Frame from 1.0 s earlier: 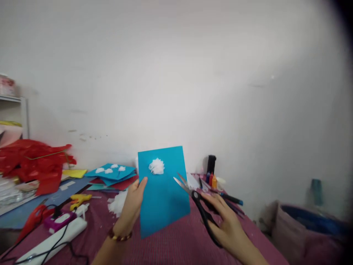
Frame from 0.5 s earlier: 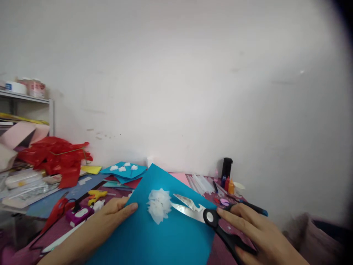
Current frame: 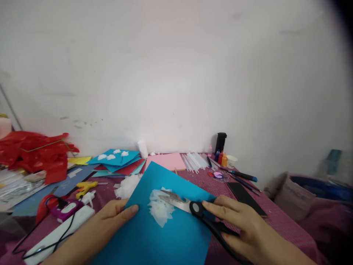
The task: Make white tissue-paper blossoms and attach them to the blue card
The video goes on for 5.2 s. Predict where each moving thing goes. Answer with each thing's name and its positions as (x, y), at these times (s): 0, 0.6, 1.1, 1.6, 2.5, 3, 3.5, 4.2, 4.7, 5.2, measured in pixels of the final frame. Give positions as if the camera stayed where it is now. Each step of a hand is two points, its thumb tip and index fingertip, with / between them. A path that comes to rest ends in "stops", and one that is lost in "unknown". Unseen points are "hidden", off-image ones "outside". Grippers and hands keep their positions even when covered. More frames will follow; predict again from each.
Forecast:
blue card with one white tissue blossom: (154, 228) (155, 226) (136, 228) (139, 231) (145, 234) (163, 188) (182, 190) (185, 184) (176, 176) (174, 178)
black-handled scissors: (202, 213) (229, 213) (220, 208) (213, 210) (212, 198) (200, 187) (197, 181) stops
left hand: (143, 210)/(145, 216) (157, 200)/(148, 212) (155, 197)/(143, 202) unknown
right hand: (223, 224)/(201, 204) (250, 229)/(226, 201) (241, 218)/(217, 200) (235, 218)/(212, 204) (217, 207)/(206, 189) (208, 192)/(201, 184) unknown

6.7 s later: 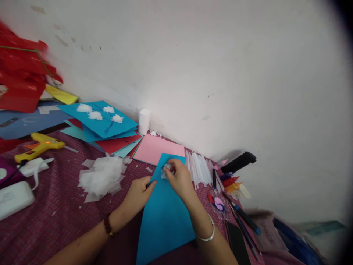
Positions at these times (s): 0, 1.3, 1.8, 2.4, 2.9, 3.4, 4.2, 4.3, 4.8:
blue card with one white tissue blossom: (165, 208) (148, 207) (148, 216) (148, 226) (158, 215) (159, 203) stops
thin wooden stick: hidden hidden (175, 183) (185, 184) (196, 185) (170, 175) (169, 175) (170, 175) (170, 177)
right hand: (167, 168)/(167, 165) (187, 171)/(185, 167) (167, 209)/(166, 204) (183, 192)/(181, 187) (195, 187)/(192, 185) (170, 174)/(166, 174) (174, 176)/(169, 177) (175, 177)/(169, 178) (170, 177)/(165, 179)

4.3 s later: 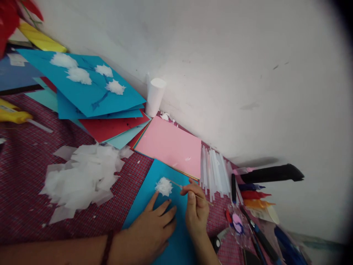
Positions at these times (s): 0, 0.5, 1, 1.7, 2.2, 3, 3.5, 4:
thin wooden stick: (185, 188) (185, 193) (180, 195) (181, 199) (184, 196) (198, 192) (192, 191) (195, 188)
left hand: (173, 244)/(180, 221) (174, 243)/(180, 221) (174, 243)/(180, 222) (174, 242)/(181, 222) (174, 241)/(180, 221) (171, 242)/(177, 221) (167, 239)/(177, 220) (168, 242)/(176, 221)
right hand: (191, 193)/(183, 193) (185, 193)/(177, 194) (181, 196)/(174, 195) (180, 198)/(173, 199) (184, 196)/(175, 197) (201, 189)/(194, 190) (191, 189)/(183, 191) (194, 185)/(185, 188)

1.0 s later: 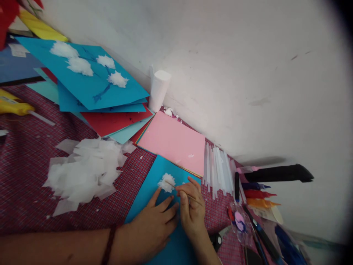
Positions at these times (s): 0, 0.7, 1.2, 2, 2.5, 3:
thin wooden stick: (184, 192) (185, 196) (187, 194) (201, 189) (195, 189) (199, 185)
left hand: (176, 239)/(182, 218) (176, 238)/(183, 219) (176, 237)/(182, 218) (173, 237)/(180, 218) (169, 234)/(179, 216) (170, 238)/(178, 217)
right hand: (184, 193)/(177, 192) (184, 196)/(176, 196) (187, 193)/(179, 194) (205, 187)/(197, 188) (194, 186)/(186, 189) (198, 183)/(189, 185)

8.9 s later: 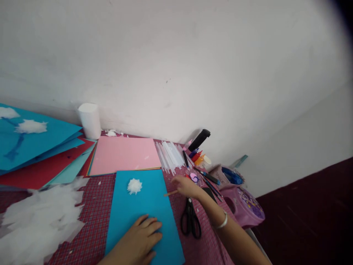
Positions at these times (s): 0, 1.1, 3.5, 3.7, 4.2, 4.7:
right hand: (176, 183)/(171, 180) (144, 160)/(145, 160) (151, 161)/(149, 162) (179, 184)/(175, 183) (187, 210)/(186, 206) (174, 192)/(171, 192)

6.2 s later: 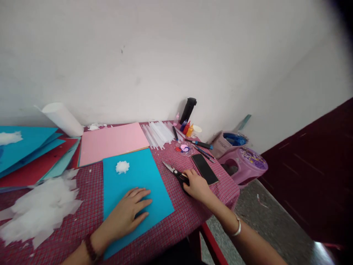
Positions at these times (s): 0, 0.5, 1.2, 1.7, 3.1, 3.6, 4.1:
black-handled scissors: (178, 175) (175, 162) (179, 164) stops
right hand: (185, 183)/(183, 175) (177, 166)/(176, 162) (154, 157)/(149, 162) (151, 159)/(151, 163) (152, 163)/(149, 166) (152, 164)/(149, 167) (158, 161)/(153, 161)

